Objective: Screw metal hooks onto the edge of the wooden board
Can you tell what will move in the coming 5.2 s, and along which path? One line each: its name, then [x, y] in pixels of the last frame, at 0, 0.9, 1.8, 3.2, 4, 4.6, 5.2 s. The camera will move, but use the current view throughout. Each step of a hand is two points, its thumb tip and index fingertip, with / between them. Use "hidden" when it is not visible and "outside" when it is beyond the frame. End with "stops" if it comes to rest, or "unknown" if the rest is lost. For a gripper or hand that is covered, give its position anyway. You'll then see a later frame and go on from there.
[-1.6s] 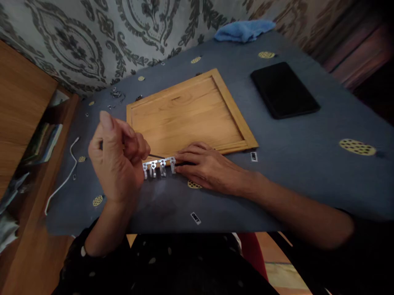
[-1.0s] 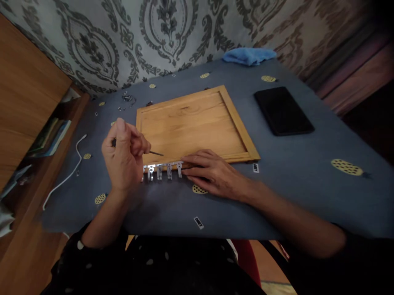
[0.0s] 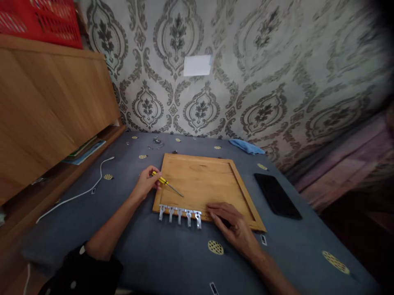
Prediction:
yellow-handled screwdriver: [167, 184] [191, 174] stops
silver metal hook: hidden hidden hidden [160, 165] [191, 193] [212, 208] [212, 222]
left hand: [165, 173]/[158, 173] [165, 170]/[171, 166] [161, 151]/[158, 148] [160, 167]/[159, 168] [188, 191]/[190, 188] [208, 203]/[210, 200] [201, 221]/[208, 212]
right hand: [212, 213]/[206, 213] [200, 192]/[198, 200] [200, 192]/[198, 199] [199, 194]/[197, 200] [202, 199]/[195, 196] [217, 216]/[216, 220] [210, 230]/[211, 240]

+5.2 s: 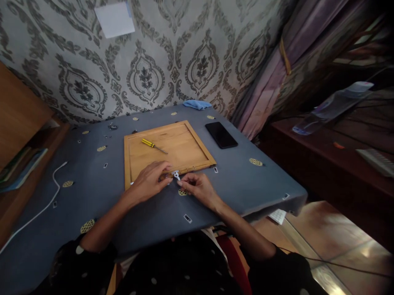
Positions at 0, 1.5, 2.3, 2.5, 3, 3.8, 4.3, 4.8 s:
left hand: [169, 179]/[172, 170] [174, 184]/[173, 167] stops
right hand: [175, 182]/[181, 189] [170, 179]/[178, 186] [183, 178]/[175, 174] [185, 182]/[173, 177] [186, 183]/[172, 180] [187, 183]/[173, 178] [187, 182]/[173, 181] [189, 184]/[173, 183]

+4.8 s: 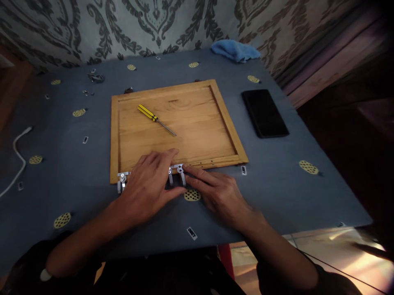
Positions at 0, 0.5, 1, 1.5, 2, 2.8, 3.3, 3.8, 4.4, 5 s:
left hand: [180, 185]/[180, 154] [179, 181]/[182, 155] [179, 183]/[181, 157] [178, 182]/[179, 159] [172, 168]/[169, 155] [102, 108]/[95, 101] [98, 102]/[92, 97] [106, 106]/[101, 99] [93, 108]/[92, 103] [90, 131]/[93, 128]

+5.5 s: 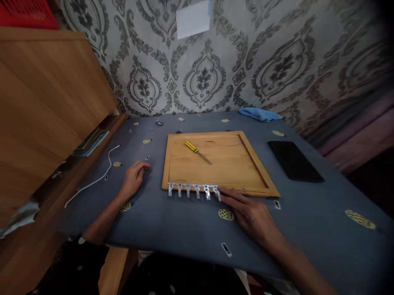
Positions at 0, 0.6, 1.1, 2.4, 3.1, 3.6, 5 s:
left hand: [143, 168]/[150, 168] [149, 170]/[150, 173] [151, 176]/[150, 179] [178, 178]/[175, 181] [215, 181]/[212, 185] [216, 183]/[212, 185] [214, 196]/[207, 185]

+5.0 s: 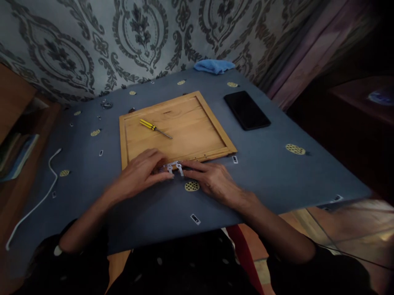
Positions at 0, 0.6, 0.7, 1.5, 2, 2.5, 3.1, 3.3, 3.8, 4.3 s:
yellow-handled screwdriver: [155, 129] [155, 129] [155, 129] [155, 129] [155, 129] [152, 128] [197, 133] [195, 136] [190, 139] [189, 140]
left hand: [174, 174]/[168, 164] [185, 182]/[178, 166] [187, 182]/[177, 166] [186, 178]/[178, 169] stops
right hand: [197, 175]/[176, 174] [196, 175]/[179, 175] [196, 174]/[179, 175] [200, 174]/[180, 175] [190, 147]/[174, 146] [155, 130]/[147, 125] [188, 136]/[201, 129] [186, 140]/[199, 133] [179, 146]/[192, 138] [179, 147]/[192, 138]

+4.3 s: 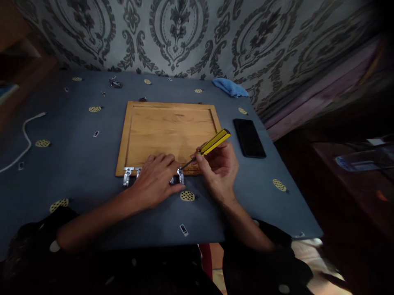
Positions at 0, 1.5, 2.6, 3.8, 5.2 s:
right hand: [193, 155]/[207, 150] [192, 157]/[199, 151] [191, 156]/[196, 153] [196, 155]/[200, 153] [194, 155]/[195, 152]

